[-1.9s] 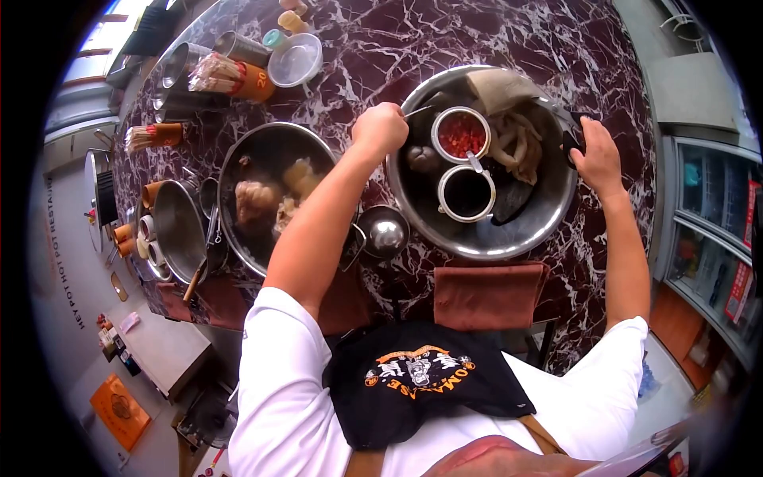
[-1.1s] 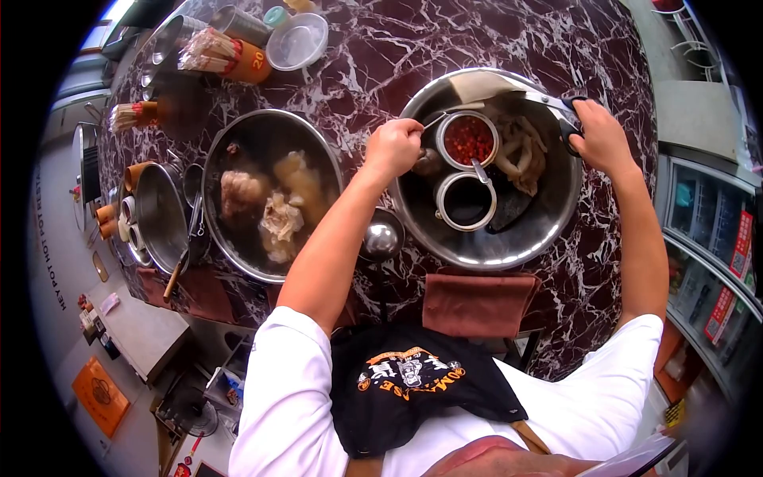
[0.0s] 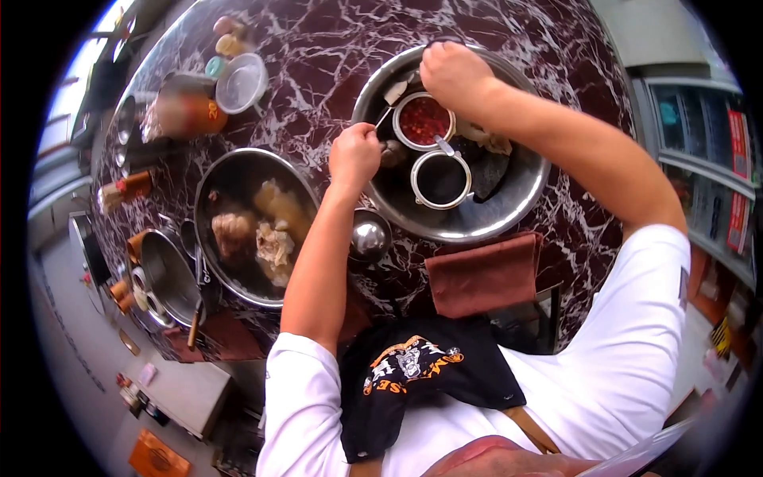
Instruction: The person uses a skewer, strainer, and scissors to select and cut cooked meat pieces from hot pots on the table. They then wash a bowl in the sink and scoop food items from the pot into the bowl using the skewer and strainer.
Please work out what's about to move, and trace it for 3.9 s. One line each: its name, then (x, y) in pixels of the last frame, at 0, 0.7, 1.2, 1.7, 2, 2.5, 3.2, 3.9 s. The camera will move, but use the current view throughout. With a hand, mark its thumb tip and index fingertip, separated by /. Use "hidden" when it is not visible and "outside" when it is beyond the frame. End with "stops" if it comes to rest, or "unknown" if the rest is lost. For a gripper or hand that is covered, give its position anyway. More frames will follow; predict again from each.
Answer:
two-pronged metal skewer fork: (384, 117) (375, 103) (377, 99) (277, 222) (179, 349) (218, 373) (218, 378) (204, 371)
black-handled kitchen scissors: (422, 74) (489, 80) (494, 78) (463, 227) (344, 317) (295, 342) stops
wire strainer with wooden handle: (198, 298) (198, 298) (198, 298) (198, 298) (198, 298) (198, 298) (153, 278) (175, 271)
pale tripe slice: (397, 91) (410, 83) (413, 84) (407, 87) (407, 87) hidden hidden hidden
left hand: (373, 130)/(375, 130) (358, 115)/(361, 113) (360, 116)/(360, 116) (275, 260)/(275, 247) (207, 368)/(201, 361) (228, 379)/(228, 376) (230, 386)/(229, 383) (212, 378)/(211, 375)
right hand: (437, 79)/(440, 72) (509, 89)/(509, 81) (513, 84)/(510, 77) (487, 274)/(488, 248) (374, 326)/(358, 312) (203, 342)/(212, 335) (178, 311)/(165, 304) (183, 303)/(187, 297)

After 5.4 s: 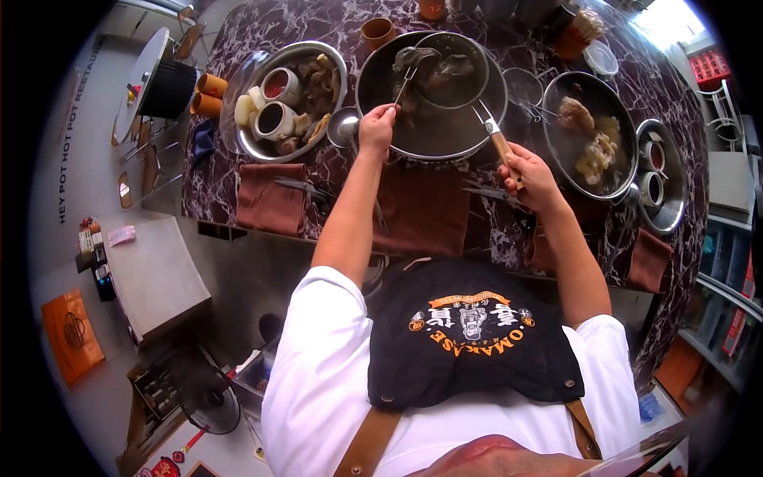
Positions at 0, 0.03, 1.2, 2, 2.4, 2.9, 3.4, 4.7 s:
two-pronged metal skewer fork: (403, 88) (402, 87) (413, 90) (396, 101) (392, 101) (394, 101) (394, 104) (372, 111)
black-handled kitchen scissors: hidden hidden hidden (576, 233) (579, 233) (550, 192) (445, 111) (483, 113)
wire strainer with wooden handle: (453, 74) (452, 72) (435, 80) (445, 86) stops
dark tripe piece: (417, 61) (416, 61) (417, 69) (412, 72) (403, 70) (403, 75) (395, 77) (399, 83)
left hand: (393, 107)/(400, 106) (393, 108)/(399, 107) (410, 103)/(416, 101) (395, 120)/(401, 114) (388, 123)/(395, 117) (391, 120)/(398, 115) (390, 121)/(398, 119) (359, 137)/(371, 131)
right hand: (509, 154)/(497, 143) (509, 155)/(497, 143) (497, 172)/(490, 156) (592, 235)/(592, 227) (600, 241)/(599, 229) (565, 222)/(563, 203) (461, 131)/(466, 118) (500, 150)/(507, 131)

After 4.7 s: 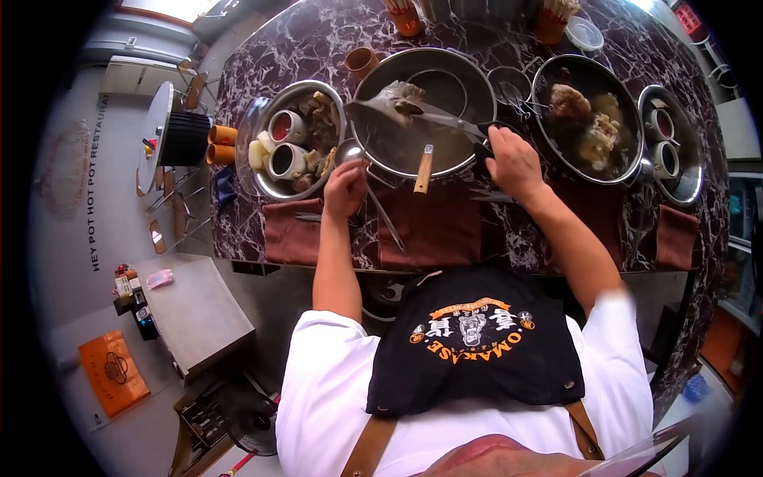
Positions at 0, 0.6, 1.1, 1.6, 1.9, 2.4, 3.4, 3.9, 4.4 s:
two-pronged metal skewer fork: (364, 143) (445, 121) (671, 127) (663, 89) (658, 94) (661, 106) (647, 107) (538, 94) (377, 141)
black-handled kitchen scissors: (463, 125) (542, 141) (683, 191) (679, 149) (673, 140) (675, 156) (667, 148) (658, 132) (660, 141)
dark tripe piece: (381, 112) (466, 86) (687, 130) (675, 86) (671, 93) (675, 110) (666, 120) hidden hidden
left hand: (357, 169)/(367, 162) (431, 144)/(442, 137) (659, 125)/(659, 128) (655, 92)/(657, 95) (650, 97)/(651, 99) (653, 105)/(653, 104) (640, 103)/(636, 103) (522, 110)/(521, 106) (362, 159)/(362, 157)
right hand: (490, 157)/(492, 137) (555, 181)/(567, 157) (681, 207)/(688, 204) (683, 167)/(682, 161) (682, 157)/(679, 152) (684, 173)/(681, 170) (668, 165)/(667, 161) (660, 150)/(661, 146) (664, 160)/(663, 142)

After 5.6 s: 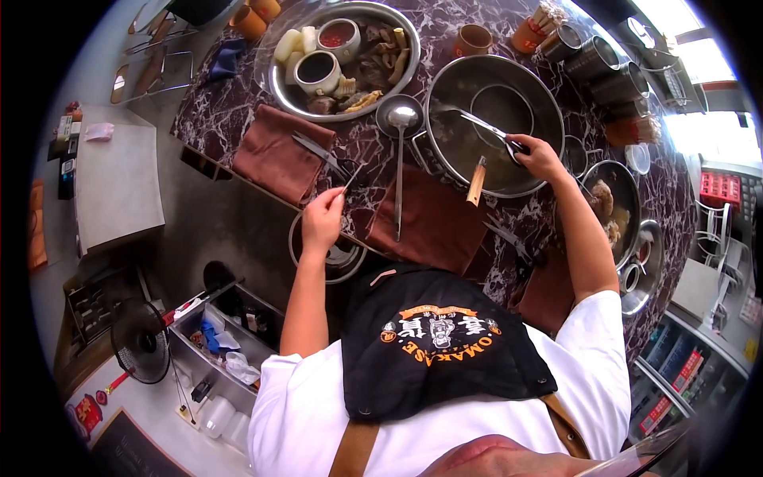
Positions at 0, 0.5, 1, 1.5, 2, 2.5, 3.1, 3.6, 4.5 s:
two-pronged metal skewer fork: (353, 178) (435, 98) (448, 88) (398, 33) outside (308, 14) (310, 19) (309, 22) hidden
black-handled kitchen scissors: (496, 132) (498, 125) (536, 122) (508, 51) (375, 1) (375, 19) (378, 18) (363, 7) (362, 14)
ragged grey-brown meat piece: hidden (456, 92) (490, 79) (446, 25) outside (305, 9) (320, 14) (313, 15) (312, 21)
left hand: (341, 195)/(341, 188) (417, 109)/(418, 111) (431, 97)/(435, 96) (385, 45)/(392, 43) (286, 1)/(288, 1) (290, 25)/(293, 26) (296, 23)/(299, 24) (295, 26)/(300, 27) (294, 35)/(298, 35)
right hand: (517, 155)/(509, 137) (520, 151)/(512, 130) (557, 154)/(549, 130) (532, 85)/(522, 62) (387, 9)/outside (377, 17)/(376, 17) (382, 19)/(383, 15) (377, 13)/(369, 2) (375, 10)/(366, 10)

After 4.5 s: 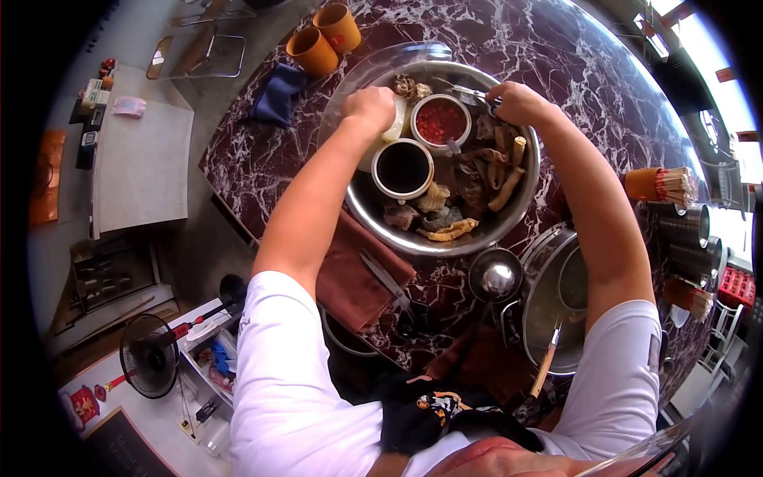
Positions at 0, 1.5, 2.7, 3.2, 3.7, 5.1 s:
two-pronged metal skewer fork: hidden (470, 391) (413, 331) (553, 334) (569, 339) hidden
black-handled kitchen scissors: (477, 94) hidden (520, 398) stops
wire strainer with wooden handle: (575, 284) (586, 281) (599, 285) (584, 267) (616, 270) (610, 275)
long pale strip of offal: hidden hidden hidden (585, 323) (582, 343) hidden
left hand: (382, 105)/(386, 103) (458, 405)/(463, 399) (403, 341)/(410, 334) (528, 341)/(526, 332) (549, 351)/(553, 350) (340, 375)/(343, 374)
right hand: (504, 109)/(489, 97) (547, 390)/(533, 387) (587, 397)/(592, 378) (564, 408)/(571, 387) (568, 434)/(585, 413) (581, 409)/(590, 390)

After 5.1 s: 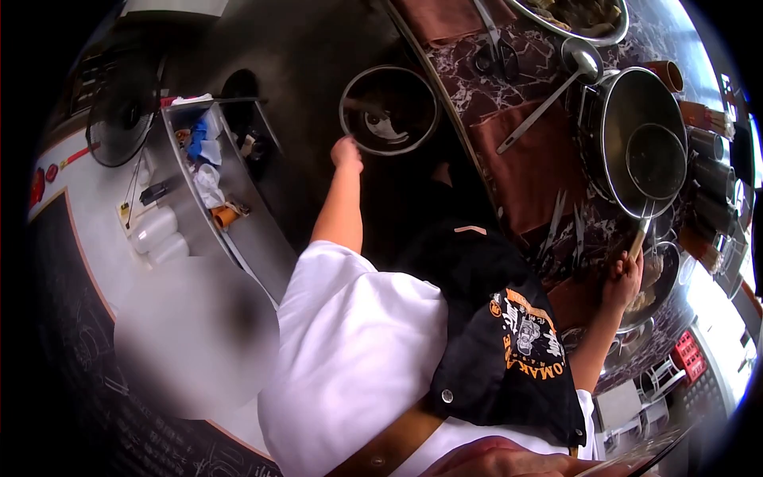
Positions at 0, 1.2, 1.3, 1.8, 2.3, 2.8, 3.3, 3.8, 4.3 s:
two-pronged metal skewer fork: hidden (341, 86) (343, 82) outside (631, 116) (623, 119) (621, 93) (640, 163) (656, 111)
wire strainer with wooden handle: (655, 163) (623, 150) (621, 142) (635, 141) (640, 146) (656, 154) (655, 151) (652, 150) (663, 156)
scoop of pink and yellow meat pieces: hidden (626, 137) (627, 133) (633, 130) (638, 135) (654, 145) (652, 144) (651, 144) (664, 148)
left hand: (352, 133)/(355, 134) (343, 92)/(346, 92) (343, 92)/(347, 92) (430, 17)/(432, 16) (624, 99)/(618, 99) (608, 112)/(608, 115) (599, 88)/(596, 89) (626, 151)/(623, 149) (642, 93)/(636, 90)
right hand: (630, 256)/(638, 242) (646, 227)/(641, 211) (643, 223)/(638, 207) (641, 238)/(638, 220) (638, 246)/(636, 227) (632, 258)/(633, 239) (627, 257)/(629, 238) stops

